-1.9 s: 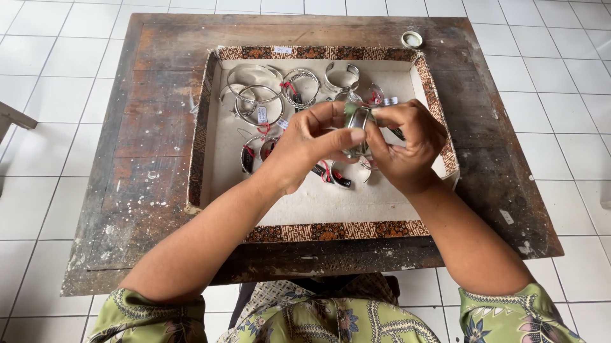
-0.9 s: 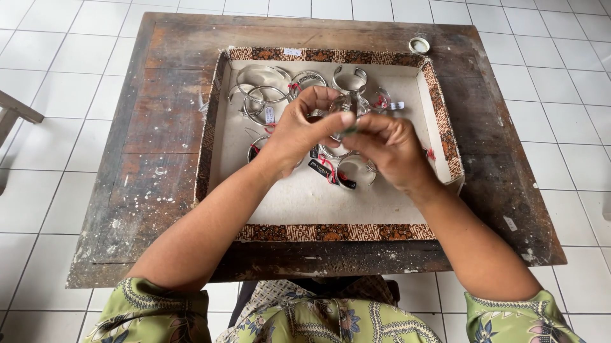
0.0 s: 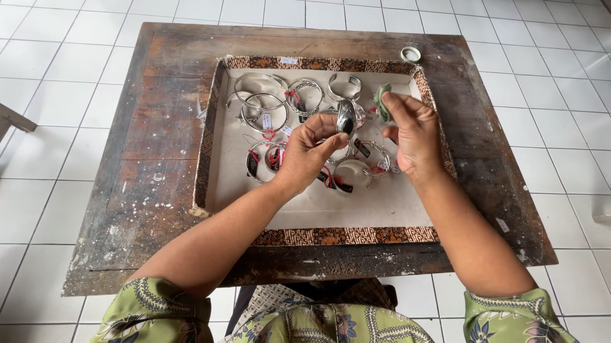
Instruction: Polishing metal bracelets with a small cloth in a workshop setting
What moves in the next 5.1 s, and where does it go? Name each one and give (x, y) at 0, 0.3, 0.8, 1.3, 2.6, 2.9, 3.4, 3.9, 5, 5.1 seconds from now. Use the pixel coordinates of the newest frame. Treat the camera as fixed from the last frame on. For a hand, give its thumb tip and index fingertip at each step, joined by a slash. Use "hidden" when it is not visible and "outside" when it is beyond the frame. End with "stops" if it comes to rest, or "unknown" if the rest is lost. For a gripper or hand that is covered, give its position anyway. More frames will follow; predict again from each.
silver cuff bracelet with black stone: (346, 118) (344, 121) (346, 129) (343, 135) (348, 135) (347, 137) (360, 127) (339, 112) stops
small green polishing cloth: (383, 101) (345, 116) (348, 110) (342, 118) hidden hidden (377, 93) (327, 130) (344, 119) (344, 121)
left hand: (348, 137)/(346, 124) (346, 136)/(345, 116) (349, 139)/(349, 122) (349, 141)/(353, 128) (358, 143)/(361, 132) (355, 141)/(359, 132) (359, 145)/(362, 131) (344, 133)/(344, 120) stops
right hand: (383, 98)/(379, 101) (348, 116)/(348, 112) (346, 106)/(350, 105) (339, 120)/(343, 118) (346, 116)/(346, 112) (344, 116)/(343, 111) (370, 85)/(375, 88) (342, 125)/(335, 120) (347, 122)/(352, 110) (345, 128)/(352, 113)

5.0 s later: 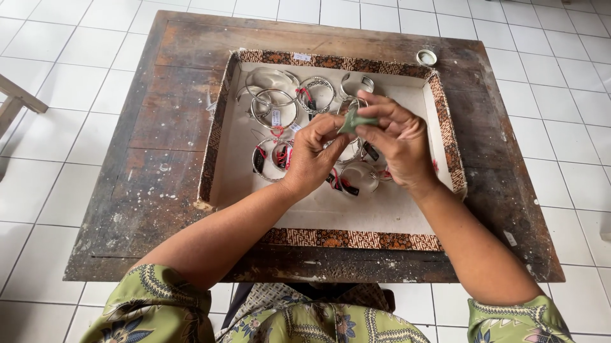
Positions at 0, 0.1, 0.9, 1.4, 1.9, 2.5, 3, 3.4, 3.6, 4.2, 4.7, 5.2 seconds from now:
silver cuff bracelet with black stone: (351, 109) (353, 110) (352, 118) (348, 126) (342, 124) (343, 125) (342, 121) (342, 122) (342, 126) (342, 122) stops
small green polishing cloth: (356, 121) (355, 123) (383, 118) (378, 118) (373, 118) (363, 120) (373, 124) (372, 127) (367, 121) (373, 123) (366, 121) (368, 123)
left hand: (357, 135)/(358, 127) (356, 135)/(357, 126) (354, 134)/(359, 129) (363, 143)/(339, 84) (350, 144)/(340, 95) (348, 144)/(342, 98) (348, 141)/(342, 97) (348, 143)/(337, 96) (353, 144)/(345, 100) (350, 142)/(341, 98) (357, 144)/(350, 101) (357, 137)/(345, 100)
right hand: (359, 124)/(365, 112) (357, 130)/(364, 115) (376, 129)/(372, 103) (371, 127)/(367, 114) (363, 123)/(358, 116) (362, 127)/(358, 119) stops

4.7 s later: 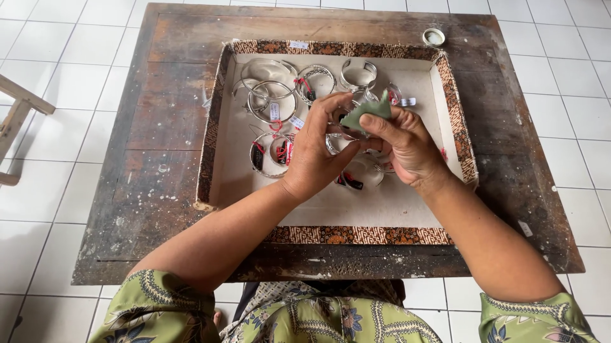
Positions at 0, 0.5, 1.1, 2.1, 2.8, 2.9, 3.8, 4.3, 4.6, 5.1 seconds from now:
small green polishing cloth: (368, 113) (369, 116) (379, 114) (368, 126) (372, 123) stops
left hand: (358, 138)/(349, 94) (358, 132)/(343, 92) (338, 115)/(342, 100) (349, 122)/(341, 103) (346, 119)/(338, 103) (352, 123)/(342, 107) (333, 104)/(332, 89) (337, 106)/(338, 88) (339, 109)/(339, 93) (325, 101)/(331, 89)
right hand: (361, 121)/(358, 115) (362, 120)/(361, 116) (374, 122)/(371, 118) (357, 139)/(367, 128) (357, 134)/(366, 128) (354, 134)/(364, 129) (353, 132)/(362, 123) (351, 133)/(362, 128) (353, 133)/(364, 128) (353, 129)/(360, 121)

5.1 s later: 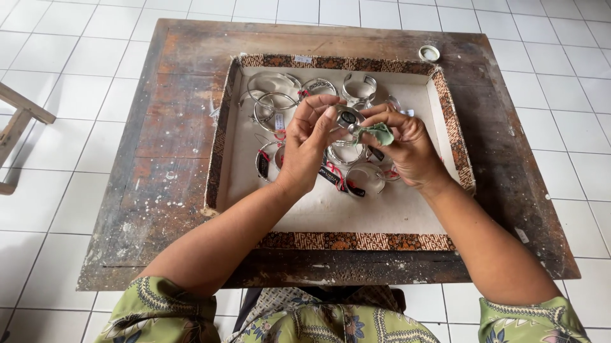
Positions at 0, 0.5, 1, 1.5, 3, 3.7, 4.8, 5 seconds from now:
silver cuff bracelet with black stone: (347, 119) (350, 122) (352, 121) (354, 123) (355, 117) (348, 120) (365, 123) (363, 133)
small green polishing cloth: (378, 133) (371, 137) (373, 130) (373, 137) (381, 126) (366, 134) (398, 117) (385, 124)
left hand: (332, 109)/(337, 99) (340, 113)/(342, 101) (353, 123)/(347, 110) (346, 116)/(347, 103) (341, 110)/(351, 98) (337, 112)/(340, 99) (355, 130)/(359, 109) (364, 142)/(362, 119)
right hand: (358, 136)/(364, 128) (354, 141)/(364, 134) (354, 140)/(370, 137) (358, 146)/(369, 136) (359, 137)/(371, 135) (356, 137)/(367, 128) (388, 124)/(386, 123) (381, 129)/(384, 128)

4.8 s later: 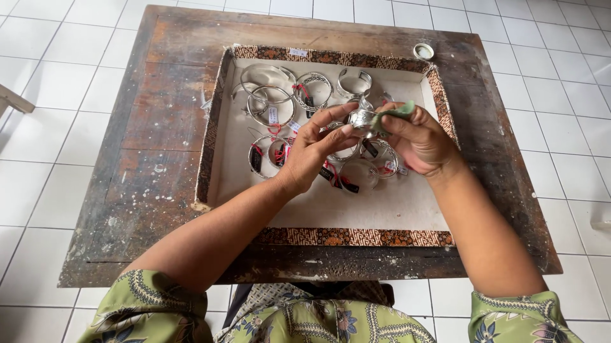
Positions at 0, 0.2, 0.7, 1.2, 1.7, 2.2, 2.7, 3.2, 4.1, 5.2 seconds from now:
silver cuff bracelet with black stone: (361, 120) (359, 129) (357, 133) (357, 135) (356, 142) (355, 137) (356, 129) (362, 133) (356, 132) (353, 139)
small green polishing cloth: (394, 114) (382, 121) (366, 130) (369, 120) (365, 128) (365, 124) (366, 125) (370, 114) (367, 124) (358, 124)
left hand: (352, 127)/(355, 105) (360, 139)/(359, 116) (361, 143)/(351, 133) (368, 147)/(352, 138) (363, 143)/(356, 135) (364, 144)/(356, 137) (363, 140)/(358, 130) (365, 145)/(359, 138) (362, 140)/(360, 132) (365, 145)/(363, 138)
right hand: (384, 121)/(382, 120) (377, 126)/(380, 126) (359, 132)/(359, 117) (362, 118)/(354, 107) (357, 125)/(353, 103) (353, 121)/(343, 102) (356, 122)/(352, 95) (363, 112)/(352, 104) (362, 126)/(365, 116) (350, 128)/(352, 108)

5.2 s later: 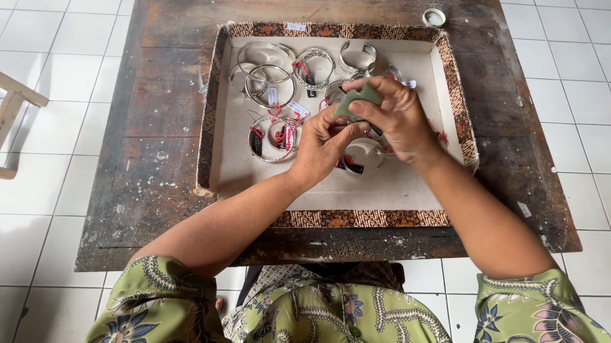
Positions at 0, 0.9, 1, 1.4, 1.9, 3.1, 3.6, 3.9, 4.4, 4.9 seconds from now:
silver cuff bracelet with black stone: (353, 117) (364, 108) (361, 103) (355, 101) (352, 98) (357, 118) (361, 112) (358, 113) (369, 118) (363, 117)
small green polishing cloth: (358, 101) (375, 104) (373, 103) (367, 105) (364, 103) (365, 96) (371, 86) (372, 94) (370, 91) (367, 98)
right hand: (350, 106)/(352, 84) (360, 110)/(361, 86) (360, 111)/(365, 85) (354, 116)/(358, 89) (352, 108)/(350, 86) (358, 99)/(357, 82) (363, 91)/(362, 81) (359, 93)/(359, 81) (370, 83)/(363, 87) (364, 86)/(361, 90)

